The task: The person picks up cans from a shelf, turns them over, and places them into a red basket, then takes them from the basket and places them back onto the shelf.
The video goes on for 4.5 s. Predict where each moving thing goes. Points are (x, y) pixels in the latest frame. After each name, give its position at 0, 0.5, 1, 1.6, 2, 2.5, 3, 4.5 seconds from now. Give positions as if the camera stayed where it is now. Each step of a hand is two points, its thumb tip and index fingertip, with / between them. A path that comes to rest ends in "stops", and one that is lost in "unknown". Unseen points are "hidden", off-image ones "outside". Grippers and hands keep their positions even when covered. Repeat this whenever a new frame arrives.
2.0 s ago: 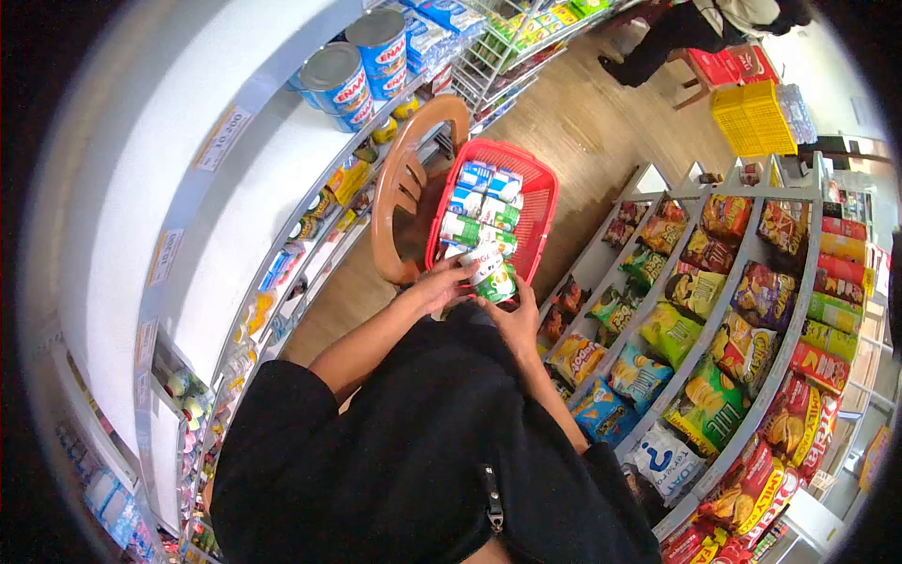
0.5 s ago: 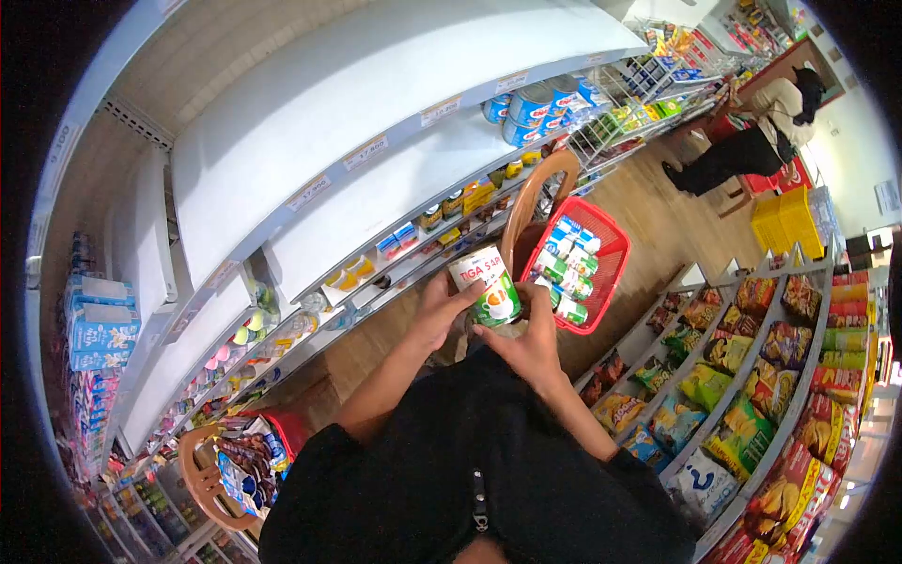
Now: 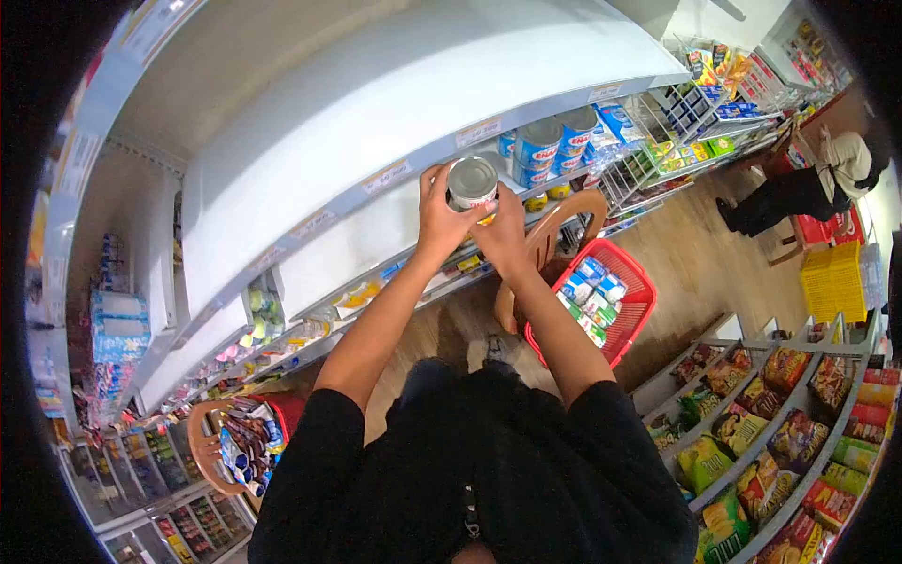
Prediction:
green and white Tiga Sapi can: (472, 188) (474, 166) stops
green and white Tiga Sapi can: (593, 333) (593, 333) (593, 333) (593, 333) (593, 333) (587, 329) (595, 332) (454, 237)
left hand: (490, 205)/(456, 160) (493, 177)/(466, 142) (474, 181)/(443, 155) (499, 362)/(504, 356) (557, 353)/(554, 351) (583, 334)/(569, 334) (585, 326)/(582, 335) (470, 255)/(431, 207)
right hand: (470, 212)/(492, 178) (476, 185)/(497, 157) (470, 207)/(501, 171) (566, 407)/(585, 400) (591, 381)/(604, 367) (594, 343)/(612, 327) (597, 343)/(609, 339) (458, 268)/(481, 224)

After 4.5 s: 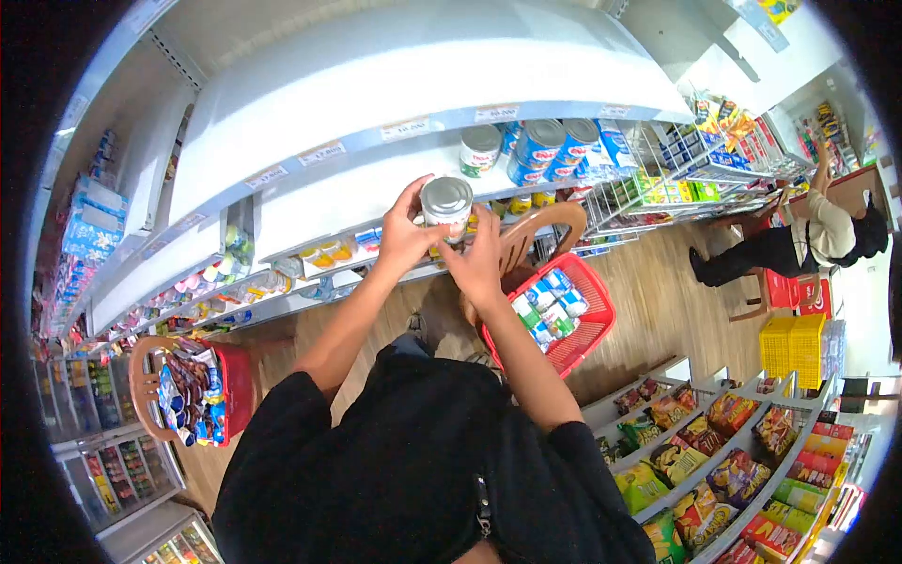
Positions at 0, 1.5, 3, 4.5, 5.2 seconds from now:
green and white Tiga Sapi can: (445, 207) (441, 160) stops
green and white Tiga Sapi can: (531, 366) (531, 366) (536, 358) (476, 219) (488, 140)
left hand: (457, 225)/(431, 174) (428, 186)/(412, 163) (542, 353)/(522, 356) (490, 234)/(458, 201) (497, 148)/(482, 115)
right hand: (442, 237)/(474, 200) (498, 275)/(522, 264) (535, 369)/(549, 349) (464, 247)/(505, 211) (482, 148)/(514, 116)

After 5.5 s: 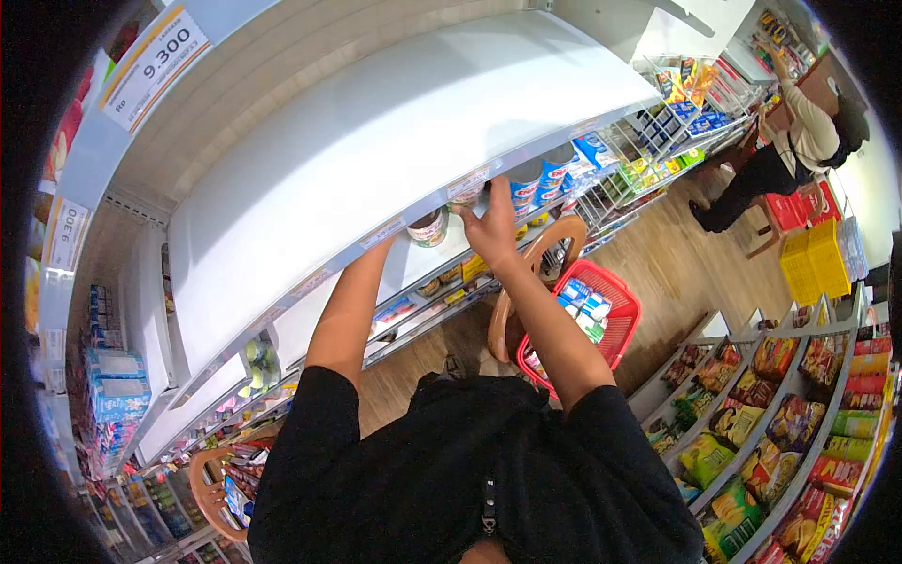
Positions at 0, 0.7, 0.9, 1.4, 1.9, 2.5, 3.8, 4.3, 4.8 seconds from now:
green and white Tiga Sapi can: (543, 360) (543, 360) (543, 360) (543, 360) (543, 360) (542, 356) (570, 353) (444, 260) (427, 229)
left hand: (442, 202)/(424, 172) (453, 201)/(439, 165) (455, 201)/(443, 165) (455, 205)/(437, 166) (520, 333)/(519, 326) (552, 352)/(543, 360) (575, 355)/(562, 331) (464, 271)/(415, 242) (424, 212)/(407, 203)
right hand: (459, 203)/(482, 163) (454, 200)/(469, 158) (450, 198)/(469, 163) (450, 199)/(474, 168) (576, 361)/(586, 350) (550, 373)/(557, 351) (565, 377)/(578, 339) (454, 284)/(479, 239) (417, 231)/(440, 193)

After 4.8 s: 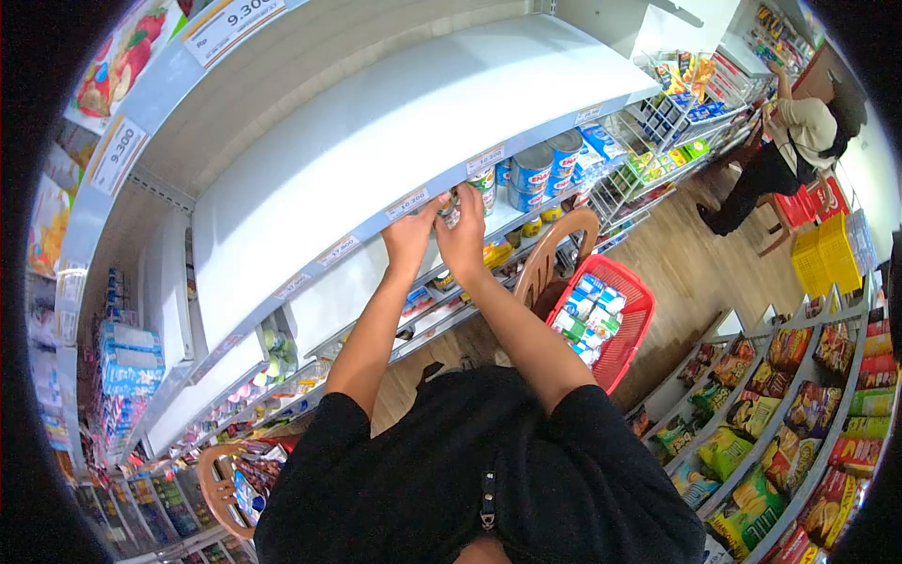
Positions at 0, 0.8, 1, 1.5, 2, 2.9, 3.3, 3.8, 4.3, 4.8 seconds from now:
green and white Tiga Sapi can: (569, 326) (569, 326) (569, 326) (569, 326) (569, 326) (566, 326) (588, 340) (614, 340) (579, 309) (507, 219)
left hand: (444, 192)/(428, 184) (456, 206)/(442, 192) (455, 208)/(436, 191) (455, 235)/(423, 219) (571, 331)/(566, 342) (570, 320)/(561, 323) (573, 328)/(569, 331) (598, 317)/(608, 317) (594, 316)/(574, 280) (512, 237)/(480, 206)
right hand: (437, 213)/(458, 176) (455, 220)/(478, 197) (486, 214)/(510, 187) (585, 330)/(597, 315) (577, 345)/(586, 321) (574, 343)/(584, 319) (598, 346)/(592, 344) (629, 352)/(620, 339) (576, 340)/(584, 303) (501, 241)/(521, 205)

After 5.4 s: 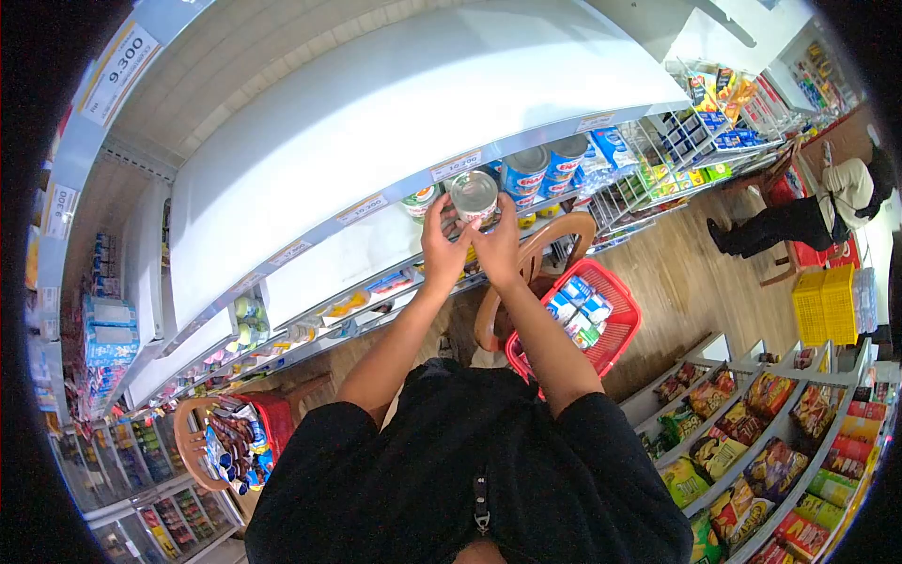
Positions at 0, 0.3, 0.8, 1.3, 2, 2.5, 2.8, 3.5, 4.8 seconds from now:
left hand: (477, 219)/(447, 191) (476, 219)/(446, 192) (474, 230)/(446, 198) (462, 209)/(448, 186) (456, 191)/(440, 166) (460, 222)/(445, 186) (460, 229)/(446, 193) (458, 235)/(448, 202) (585, 321)/(576, 331)
right hand: (467, 219)/(497, 189) (464, 215)/(492, 189) (468, 224)/(492, 191) (456, 172)/(480, 141) (447, 150)/(457, 134) (448, 181)/(476, 149) (450, 184)/(479, 151) (465, 199)/(504, 159) (582, 342)/(598, 325)

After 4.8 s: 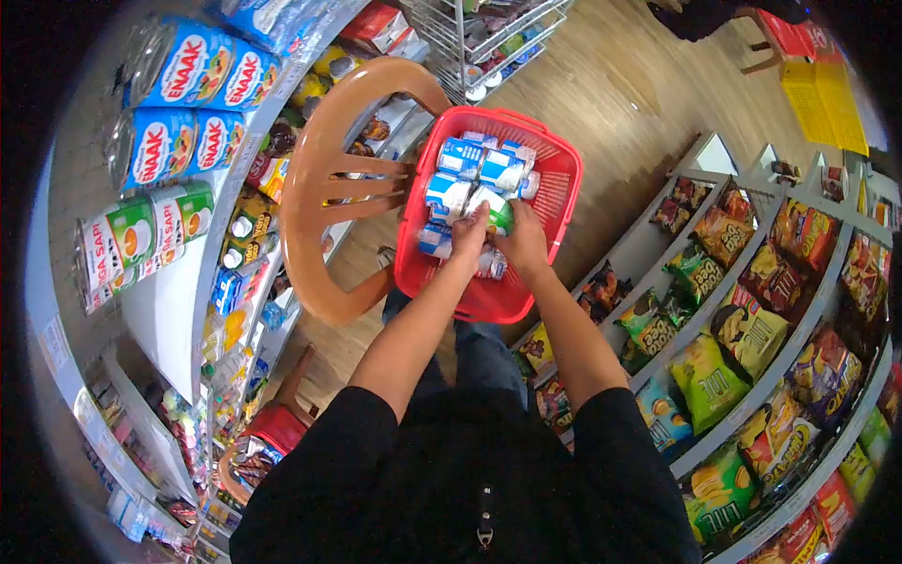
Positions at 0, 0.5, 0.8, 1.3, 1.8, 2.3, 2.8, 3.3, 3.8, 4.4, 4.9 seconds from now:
green and white Tiga Sapi can: (113, 283) (113, 283) (113, 283) (113, 283) (113, 283) hidden hidden hidden hidden (125, 297) (120, 301)
green and white Tiga Sapi can: (490, 211) (491, 302) (438, 381) (265, 437) (127, 388) (114, 355) (111, 344) (113, 373) stops
left hand: (488, 198)/(488, 213) (468, 285)/(474, 262) (411, 347)/(418, 309) (295, 389)/(259, 334) (175, 338)/(129, 311) (159, 309)/(131, 288) (162, 289)/(132, 279) (140, 299)/(123, 289) (124, 242)/(112, 231) (106, 313)/(104, 281) (114, 319)/(98, 292)
right hand: (497, 231)/(512, 196) (485, 319)/(507, 284) (434, 387)/(467, 327) (300, 417)/(303, 349) (177, 325)/(157, 289) (173, 301)/(157, 270) (172, 290)/(157, 262) (165, 315)/(150, 287) (115, 315)/(93, 293) (130, 325)/(100, 301) (139, 319)/(109, 295)

